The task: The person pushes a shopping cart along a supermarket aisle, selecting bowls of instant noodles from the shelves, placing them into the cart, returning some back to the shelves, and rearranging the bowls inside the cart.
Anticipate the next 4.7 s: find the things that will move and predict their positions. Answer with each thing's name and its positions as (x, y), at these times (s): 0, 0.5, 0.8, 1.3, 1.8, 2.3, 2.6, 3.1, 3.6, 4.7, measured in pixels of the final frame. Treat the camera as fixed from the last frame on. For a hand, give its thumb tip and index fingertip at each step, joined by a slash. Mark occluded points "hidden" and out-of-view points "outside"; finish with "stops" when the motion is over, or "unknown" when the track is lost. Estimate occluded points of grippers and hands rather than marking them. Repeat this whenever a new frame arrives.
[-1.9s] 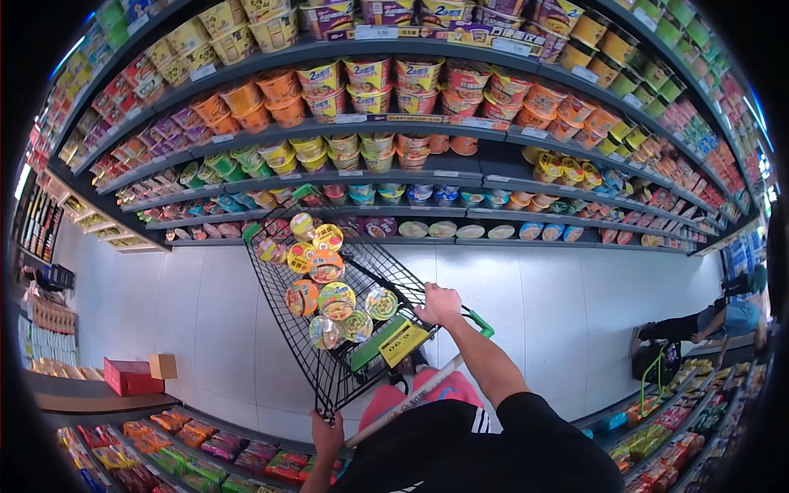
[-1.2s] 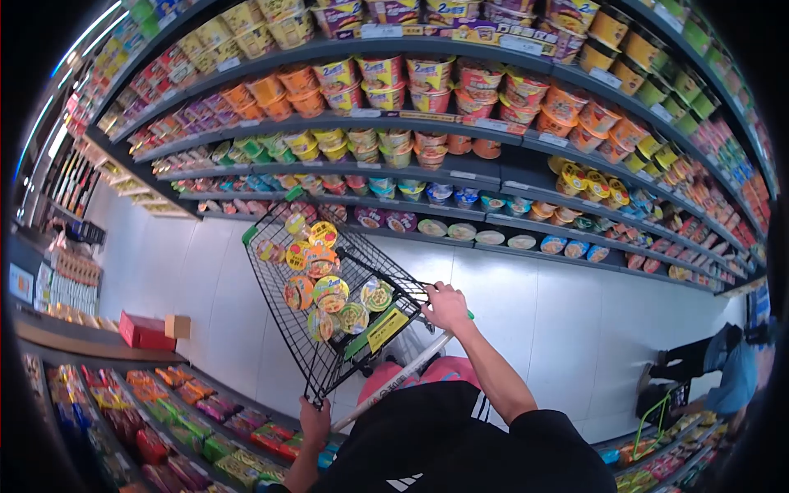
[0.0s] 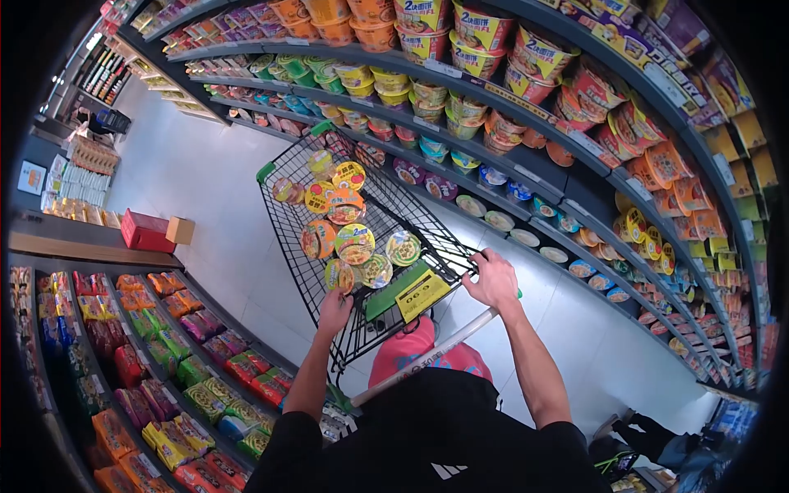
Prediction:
black wire shopping cart with green trim: (367, 261) (364, 200) (364, 180) (355, 170) (360, 187) (394, 189) (395, 185) (415, 186) (420, 184) (363, 197)
yellow-green noodle bowl: (355, 243) (353, 224) (355, 216) (360, 198) (422, 188) (538, 192) (583, 195) (586, 193) stops
left hand: (350, 298)/(345, 292) (352, 235)/(331, 233) (348, 222)/(337, 227) (351, 211)/(349, 216) (397, 205)/(393, 210) (485, 256)/(472, 240) (479, 265)/(469, 246) (483, 263)/(474, 247) (493, 264)/(482, 248) (386, 266)/(381, 259)
right hand: (467, 275)/(474, 262) (462, 247)/(470, 234) (456, 236)/(463, 225) (440, 228)/(451, 213) (457, 196)/(464, 175) (551, 200)/(553, 200) (594, 198)/(595, 204) (601, 190)/(598, 193) (597, 199)/(606, 200) (425, 244)/(419, 228)

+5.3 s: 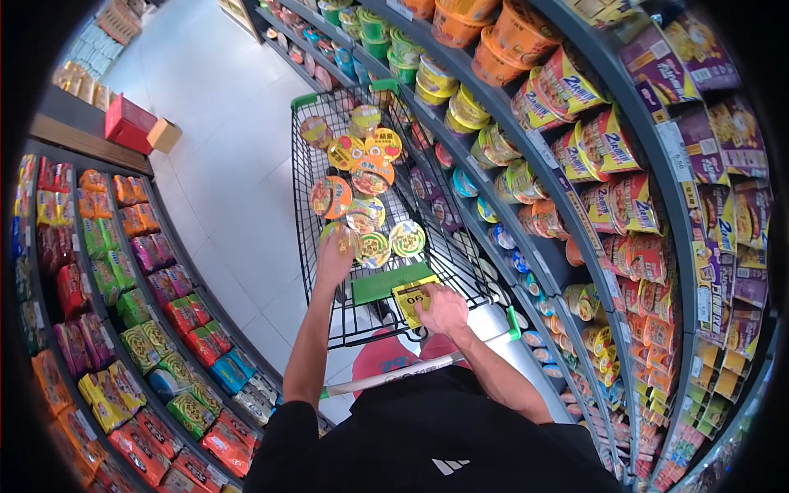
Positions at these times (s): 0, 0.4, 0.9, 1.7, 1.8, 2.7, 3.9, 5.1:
black wire shopping cart with green trim: (372, 222) (366, 210) (367, 204) (393, 239) (393, 239) (409, 237) (411, 228) (365, 224)
orange noodle bowl: (329, 197) (331, 190) (333, 195) (409, 290) (432, 299) (569, 268) (560, 255) (560, 255)
left hand: (352, 248)/(341, 232) (347, 216)/(330, 177) (350, 219)/(324, 180) (434, 309)/(389, 277) (451, 315)/(413, 285) (473, 338)/(466, 320) (478, 331)/(475, 314) (398, 319)/(389, 292)
right hand: (418, 304)/(425, 292) (415, 303)/(424, 296) (408, 306)/(417, 301) (423, 306)/(436, 271) (436, 313)/(454, 272) (578, 281)/(569, 277) (545, 274)/(554, 269) (430, 299)/(437, 285)

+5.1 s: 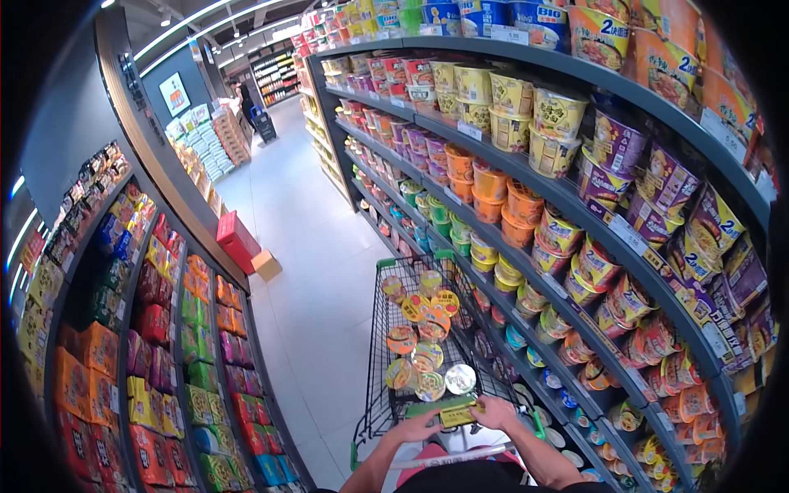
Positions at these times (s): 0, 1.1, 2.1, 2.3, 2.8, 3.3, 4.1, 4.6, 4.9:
black wire shopping cart with green trim: (427, 357) (425, 356) (438, 342) (444, 334) (453, 330) (461, 342) (523, 387) (498, 385) (499, 387)
orange noodle bowl: (433, 325) (433, 325) (433, 325) (433, 325) (436, 323) (446, 363) (566, 405) (610, 403) (609, 401)
left hand: (443, 428)/(440, 411) (441, 422)/(437, 425) (443, 363)/(435, 342) (445, 343)/(437, 313) (444, 336)/(436, 307) (463, 379)/(446, 346) (554, 438)/(556, 400) (524, 453)/(520, 430) (525, 456)/(522, 434)
right hand: (471, 411)/(479, 405) (474, 415)/(480, 408) (475, 410)/(482, 408) (476, 408)/(483, 408) (471, 407)/(482, 405) (470, 408)/(480, 402) (563, 415)/(585, 395) (622, 405)/(614, 405) (620, 402)/(613, 403)

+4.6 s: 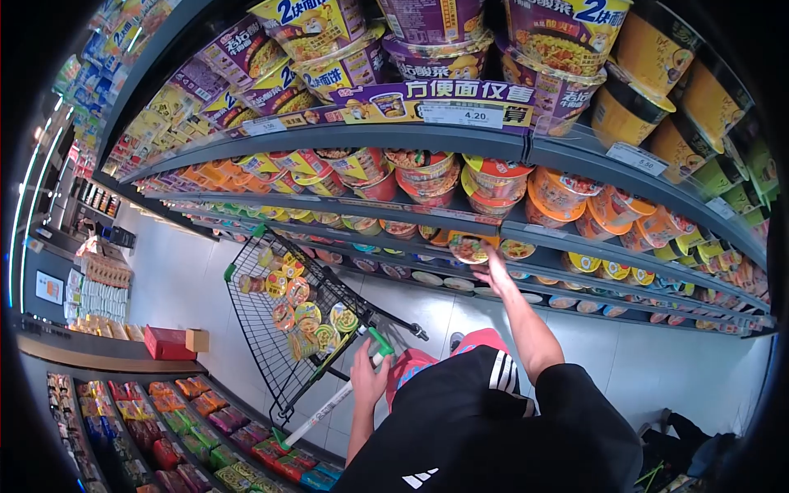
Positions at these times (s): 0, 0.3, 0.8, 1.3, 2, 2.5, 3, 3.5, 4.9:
right hand: (484, 241)/(486, 242) (484, 238)/(486, 240) (491, 230)/(492, 237) (487, 233)/(492, 238) (507, 248)/(516, 239) (506, 263)/(520, 239) (562, 279)/(573, 251) (570, 281)/(576, 253) (569, 282)/(580, 254)

